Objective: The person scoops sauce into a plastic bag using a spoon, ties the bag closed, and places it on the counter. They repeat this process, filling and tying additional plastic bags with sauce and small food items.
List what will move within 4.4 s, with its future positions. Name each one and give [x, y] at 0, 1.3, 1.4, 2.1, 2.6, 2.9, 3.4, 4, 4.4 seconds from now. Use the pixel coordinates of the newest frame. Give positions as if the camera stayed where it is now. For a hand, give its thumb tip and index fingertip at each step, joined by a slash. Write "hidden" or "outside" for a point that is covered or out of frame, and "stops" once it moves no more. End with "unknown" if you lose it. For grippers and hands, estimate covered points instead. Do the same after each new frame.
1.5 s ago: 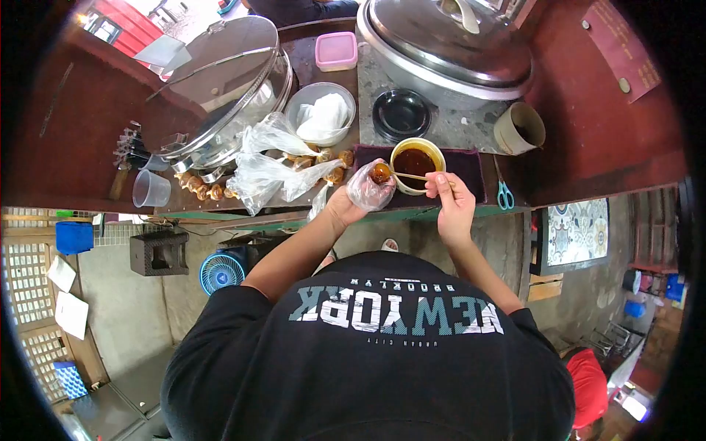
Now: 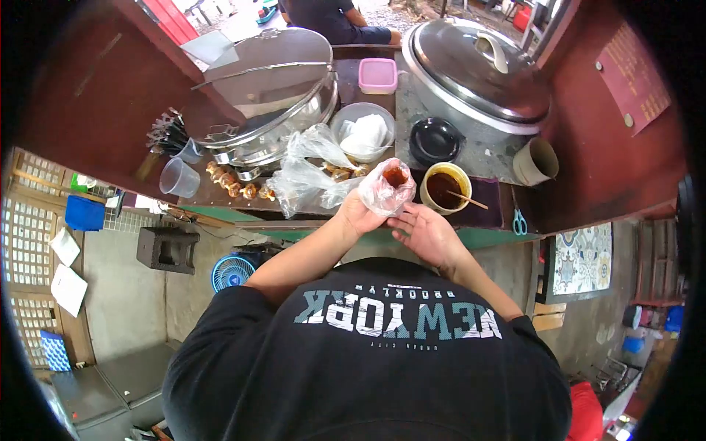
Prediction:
clear plastic bag: [387, 187] [380, 162] [380, 160] [387, 149] [356, 155] [358, 160] [348, 163] [353, 160] [357, 150]
left hand: [380, 174]/[395, 165] [392, 168]/[375, 159] [394, 163]/[378, 158] [344, 182]/[350, 134] [369, 150]/[373, 159] [374, 197]/[389, 184] [359, 186]/[358, 153] [363, 175]/[362, 144] [354, 160]/[345, 129]
right hand: [410, 203]/[397, 206] [406, 165]/[406, 149] [397, 179]/[405, 150] [383, 187]/[380, 196] [360, 196]/[361, 204] [370, 182]/[368, 206] [358, 212]/[347, 209] [355, 181]/[345, 195] [348, 183]/[357, 164]

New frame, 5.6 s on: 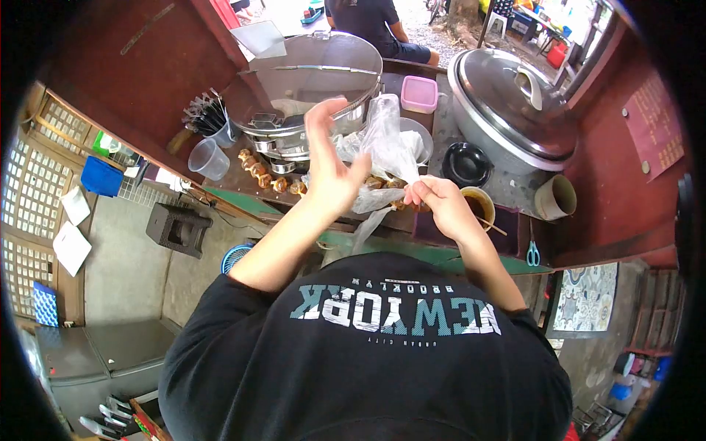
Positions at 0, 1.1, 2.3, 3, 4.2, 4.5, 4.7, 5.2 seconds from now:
clear plastic bag: [394, 152] [407, 177] [422, 197] [405, 203] [396, 194] [403, 209] [411, 207] [417, 202]
left hand: [369, 143]/[338, 100] [404, 204]/[395, 197] [419, 218]/[412, 215] [398, 189]/[394, 205] [391, 214]/[383, 196] [393, 221]/[389, 208] [393, 222]/[391, 208] [403, 223]/[401, 214]
right hand: [415, 184]/[413, 201] [417, 199]/[414, 195] [424, 197]/[419, 195] [412, 213]/[409, 202] [431, 217]/[408, 193] [407, 212]/[408, 201] [409, 211]/[409, 192] [422, 201]/[422, 196]

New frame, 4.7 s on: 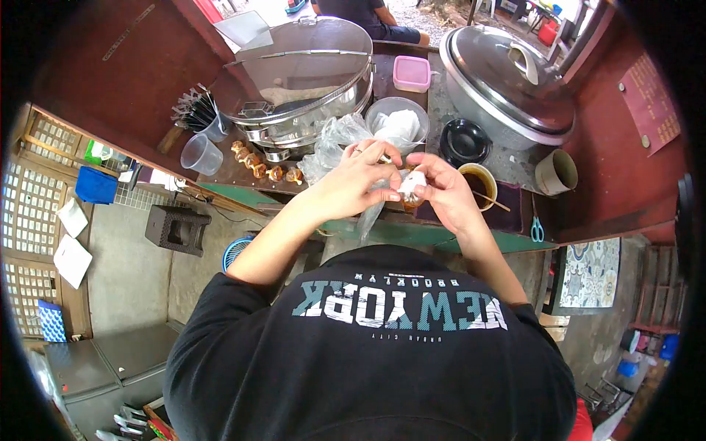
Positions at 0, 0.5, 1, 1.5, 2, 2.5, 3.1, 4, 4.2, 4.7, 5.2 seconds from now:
clear plastic bag: [411, 185] [417, 180] [424, 179] [448, 186] [451, 190] [452, 189] [447, 195] [377, 197] stops
clear plastic bag: hidden hidden hidden hidden hidden hidden hidden [398, 125] [396, 126] [403, 138] [420, 135]
left hand: [395, 202]/[391, 188] [405, 202]/[402, 193] [421, 192]/[422, 184] [424, 204]/[428, 196] [416, 216]/[418, 211] [416, 228]/[413, 226] [419, 237]/[418, 232] [394, 141]/[393, 132] [389, 131]/[386, 128] [402, 142]/[396, 130] [409, 186]/[417, 171]
right hand: [411, 189]/[409, 170] [423, 178]/[423, 173] [433, 177]/[435, 170] [428, 195]/[426, 173] [420, 210]/[419, 206] [425, 205]/[423, 205] [425, 215]/[425, 213] [406, 188]/[402, 169] [411, 184]/[409, 166] [421, 149]/[426, 146] [444, 149]/[446, 148]

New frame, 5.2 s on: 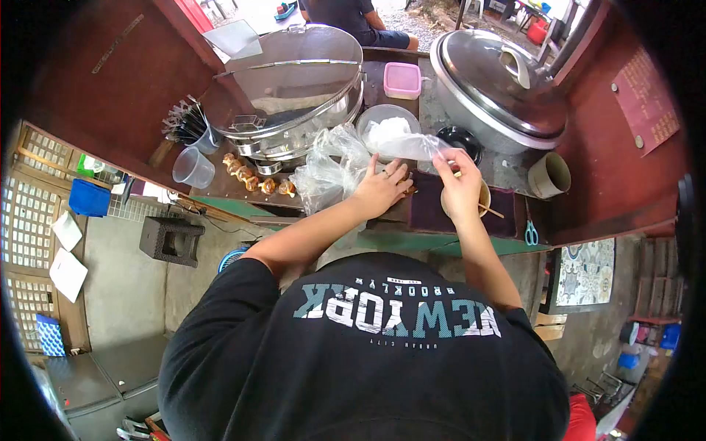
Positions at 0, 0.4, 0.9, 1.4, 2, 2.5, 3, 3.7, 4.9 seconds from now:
clear plastic bag: [413, 147] [396, 165] [432, 174] [404, 233] [391, 195] [384, 221] [389, 211] [393, 194] [393, 208]
left hand: [402, 196]/[410, 181] [400, 194]/[405, 171] [386, 196]/[395, 181] [382, 194]/[392, 175] [414, 228]/[402, 219] [362, 198]/[370, 192] [358, 201]/[360, 178] [365, 196]/[368, 172] [377, 184]/[378, 164]
right hand: [437, 160]/[439, 159] [424, 208]/[424, 203] [469, 187]/[466, 182] [448, 225]/[444, 224] [412, 204]/[416, 195] [405, 228]/[412, 222] [406, 221]/[412, 218] [414, 199]/[414, 191] [411, 207]/[411, 191]

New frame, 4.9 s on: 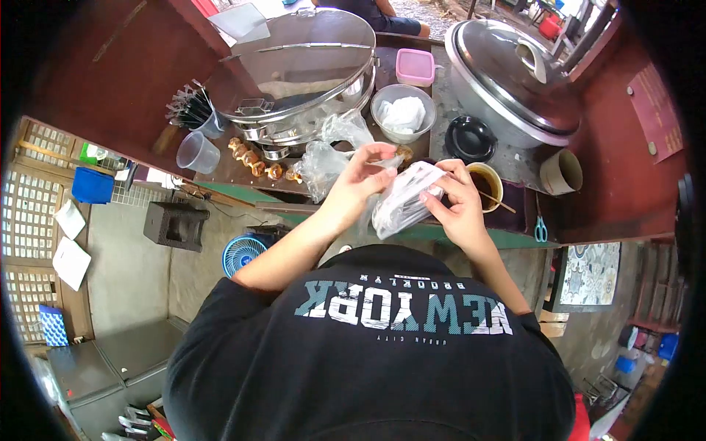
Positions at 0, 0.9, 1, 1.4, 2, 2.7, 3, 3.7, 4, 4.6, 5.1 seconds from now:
clear plastic bag: [406, 198] [421, 207] [417, 207] [408, 190] [415, 199] [405, 181] [415, 191] [430, 185] [436, 190] [438, 196] [432, 203]
left hand: [391, 173]/[391, 152] [416, 194]/[419, 181] [419, 200]/[425, 185] [408, 178]/[418, 162] [416, 187]/[429, 175] [407, 174]/[416, 155] [424, 192]/[433, 172] [425, 168]/[442, 168] [434, 173]/[449, 176] [437, 181]/[451, 184] [430, 186]/[445, 188]
right hand: [424, 198]/[425, 182] [422, 212]/[429, 177] [415, 214]/[418, 177] [426, 205]/[434, 179] [449, 169]/[420, 162] [429, 193]/[429, 181] [427, 206]/[426, 193] [507, 209]/[513, 203] [509, 195]/[509, 192] [464, 203]/[467, 195] [453, 213]/[453, 206]

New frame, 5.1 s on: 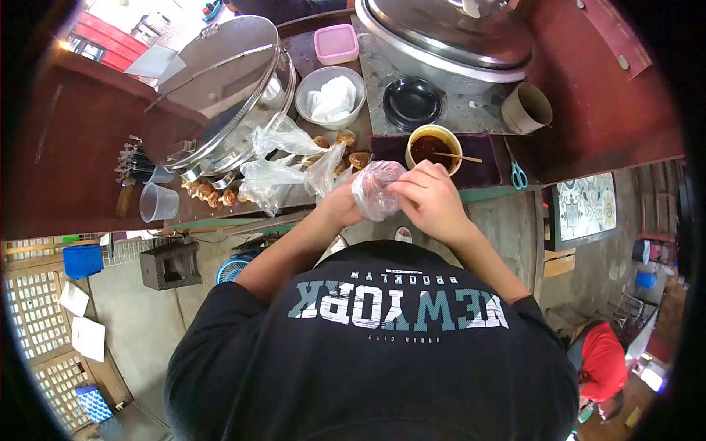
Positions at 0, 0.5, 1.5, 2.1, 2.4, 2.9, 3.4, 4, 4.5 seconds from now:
long gold spoon: [458, 157] [458, 157] [462, 160] [459, 166] [457, 163] [455, 161] [438, 163] [431, 167] [452, 160]
clear plastic bag: [377, 190] [372, 183] [388, 175] stops
left hand: [374, 170]/[391, 166] [362, 162]/[384, 157] [377, 156]/[398, 153] [377, 155]/[398, 153] [376, 155]/[397, 153] [376, 155]/[399, 153] [379, 154]/[400, 152] [383, 156]/[400, 152] [387, 156]/[403, 158]
right hand: [401, 195]/[398, 188] [483, 165]/[508, 159] [473, 162]/[472, 162] [489, 161]/[479, 163] [493, 159]/[482, 161] [491, 161]/[482, 162] [472, 161]/[461, 161] [463, 170]/[456, 167] [482, 164]/[473, 163]

